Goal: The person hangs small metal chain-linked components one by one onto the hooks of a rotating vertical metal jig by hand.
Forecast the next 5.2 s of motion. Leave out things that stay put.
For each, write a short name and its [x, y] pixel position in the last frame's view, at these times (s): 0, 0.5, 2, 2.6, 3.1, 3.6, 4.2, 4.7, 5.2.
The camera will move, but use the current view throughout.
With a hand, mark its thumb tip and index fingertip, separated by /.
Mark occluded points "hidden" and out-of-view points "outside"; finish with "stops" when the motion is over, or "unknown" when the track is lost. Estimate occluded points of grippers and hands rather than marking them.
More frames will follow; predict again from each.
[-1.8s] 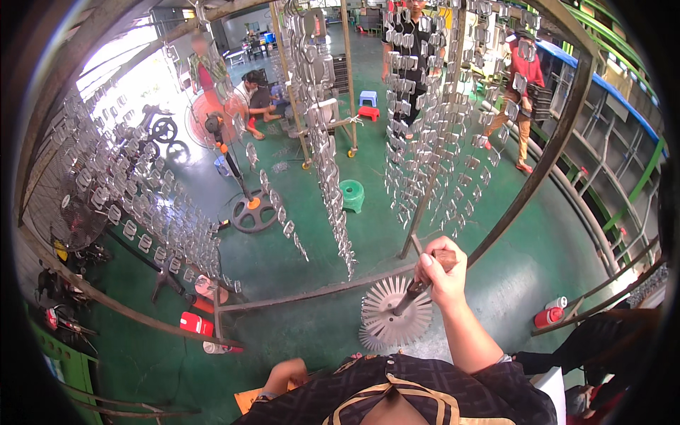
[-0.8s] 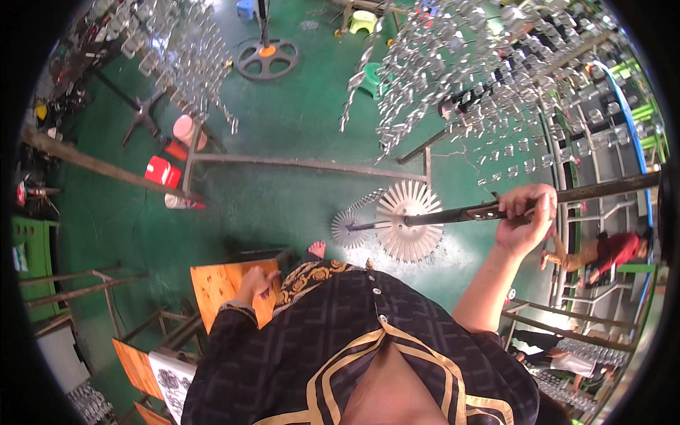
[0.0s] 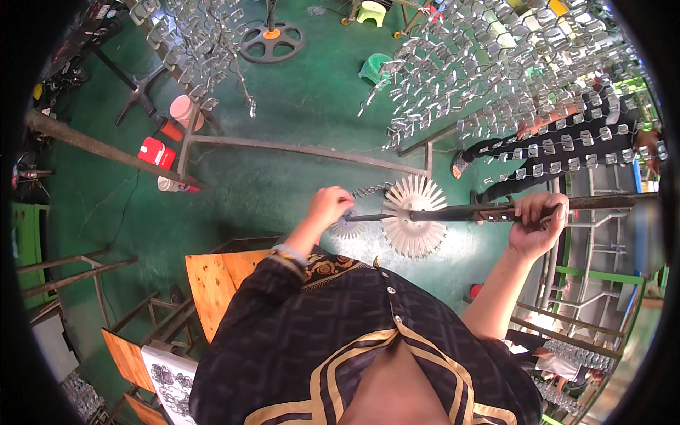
metal jig with spoked discs and handle: [414, 216] [415, 207] [425, 203] [427, 206] [426, 210] [473, 221] [472, 227] [472, 225] [468, 223]
chain of silver metal buckles: [370, 190] [387, 188] [394, 184] [392, 187] [394, 183] hidden hidden hidden hidden
left hand: [350, 205]/[349, 201] [385, 192]/[385, 187] [388, 193]/[390, 189] [387, 194]/[391, 189] [301, 232]/[299, 231] stops
right hand: [563, 209]/[549, 205] [564, 214]/[548, 211] [564, 218]/[550, 213] [562, 220]/[550, 214] [562, 225]/[548, 218] [543, 209]/[538, 210] [541, 209]/[535, 210] [540, 205]/[535, 206] [540, 206]/[537, 204]

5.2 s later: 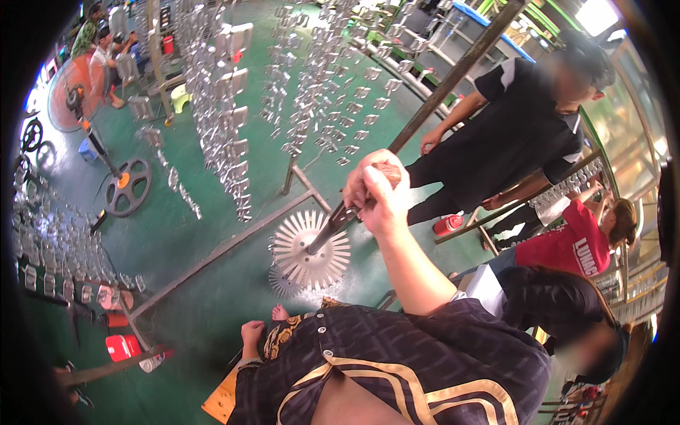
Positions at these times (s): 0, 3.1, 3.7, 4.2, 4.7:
metal jig with spoked discs and handle: [311, 250] [295, 252] [286, 255] stops
left hand: [263, 325]/[262, 323] [275, 252]/[271, 251] [276, 252]/[274, 250] stops
right hand: [365, 171]/[365, 169] [387, 171]/[377, 174] [395, 169]/[383, 171] stops

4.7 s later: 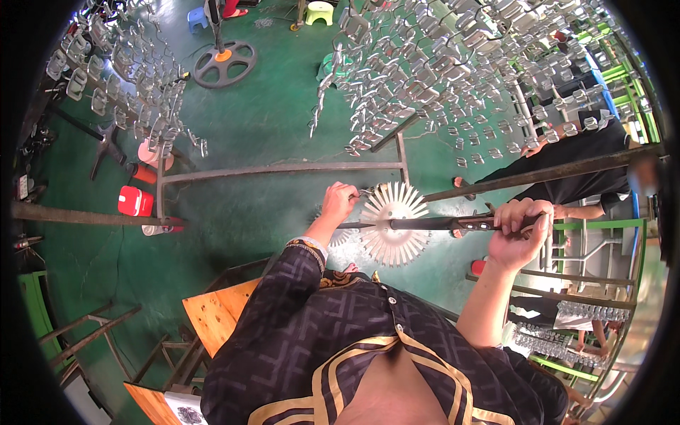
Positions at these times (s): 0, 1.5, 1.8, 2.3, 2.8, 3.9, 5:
metal jig with spoked discs and handle: [394, 224] [440, 266] [441, 271] [442, 274] [428, 263] [400, 242] [406, 245]
chain of silver metal buckles: hidden [535, 13] [518, 10] [521, 6] [422, 141] [369, 200] [364, 224]
right hand: [546, 220]/[531, 213] [528, 226]/[519, 222] [529, 232]/[523, 229] [531, 238]/[524, 234] [537, 238]/[528, 232] [552, 242]/[535, 237] [551, 240]/[536, 233]

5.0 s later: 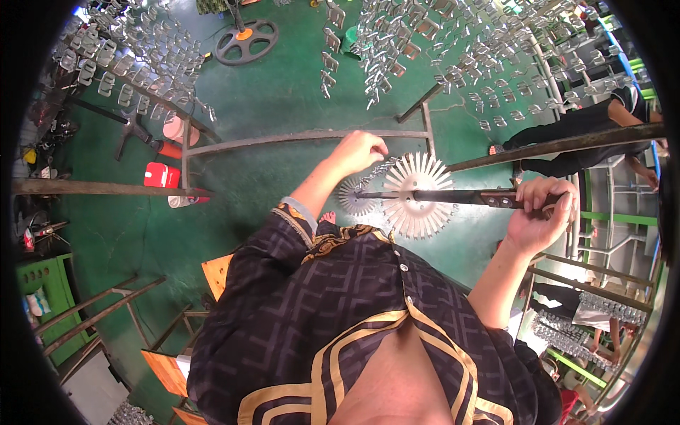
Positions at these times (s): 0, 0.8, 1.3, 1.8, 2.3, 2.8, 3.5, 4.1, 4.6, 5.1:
metal jig with spoked discs and handle: [418, 195] [434, 213] [437, 219] [434, 216] [434, 212] [438, 217] [429, 209] [420, 197] [413, 189] [414, 188]
chain of silver metal buckles: [330, 48] [330, 48] outside outside outside outside outside [329, 142] [378, 165] [384, 171]
right hand: [569, 198]/[553, 190] [550, 189]/[539, 187] [549, 193]/[540, 191] [551, 190]/[541, 189] [549, 187]/[538, 186] [548, 187]/[538, 186] [549, 185]/[539, 184] [556, 185]/[544, 181] [562, 189]/[547, 183] [564, 195]/[548, 184]

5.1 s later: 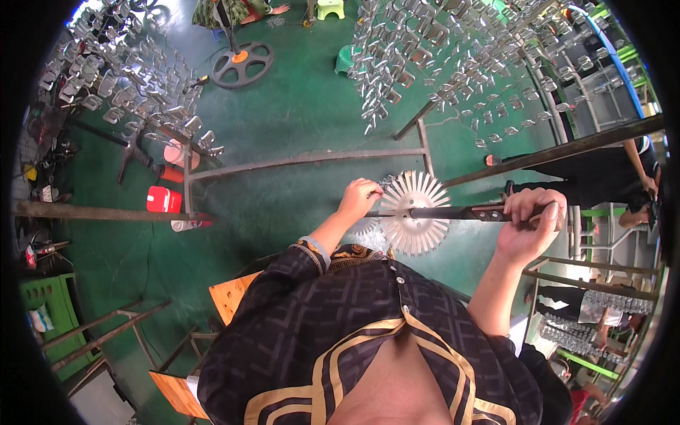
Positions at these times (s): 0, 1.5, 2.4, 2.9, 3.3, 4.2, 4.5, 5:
metal jig with spoked discs and handle: [414, 212] [434, 232] [424, 229] stops

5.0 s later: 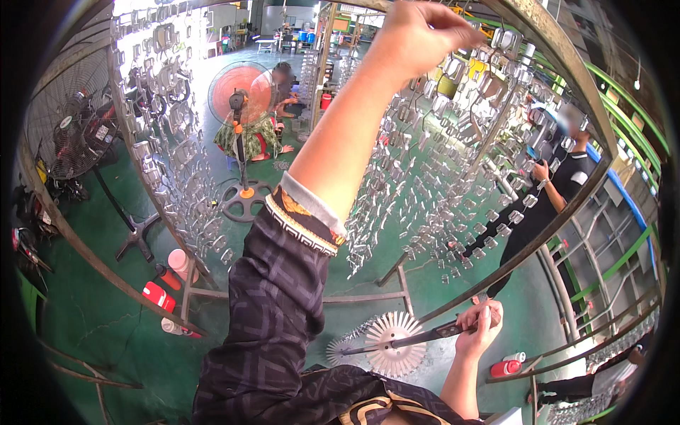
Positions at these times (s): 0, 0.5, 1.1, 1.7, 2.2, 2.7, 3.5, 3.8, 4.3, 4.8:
metal jig with spoked discs and handle: [395, 344] [395, 344] [393, 339] [392, 331] [388, 329] [387, 329] [385, 331] [394, 326] [397, 334] [400, 338]
chain of silver metal buckles: [404, 143] [402, 150] [387, 185] [348, 243] [342, 317] [366, 327] [353, 322] hidden hidden hidden
chain of silver metal buckles: hidden hidden hidden hidden [365, 235] [365, 235] [365, 235] [365, 235] [398, 155] [404, 146]
left hand: [476, 41]/[470, 38] [455, 57]/[447, 53] [442, 34]/[443, 32] [380, 155]/[380, 150] [347, 307]/[346, 305] [361, 330]/[361, 328] [355, 316]/[356, 312] [358, 226]/[359, 222] [428, 61]/[422, 55] [437, 40]/[433, 37]

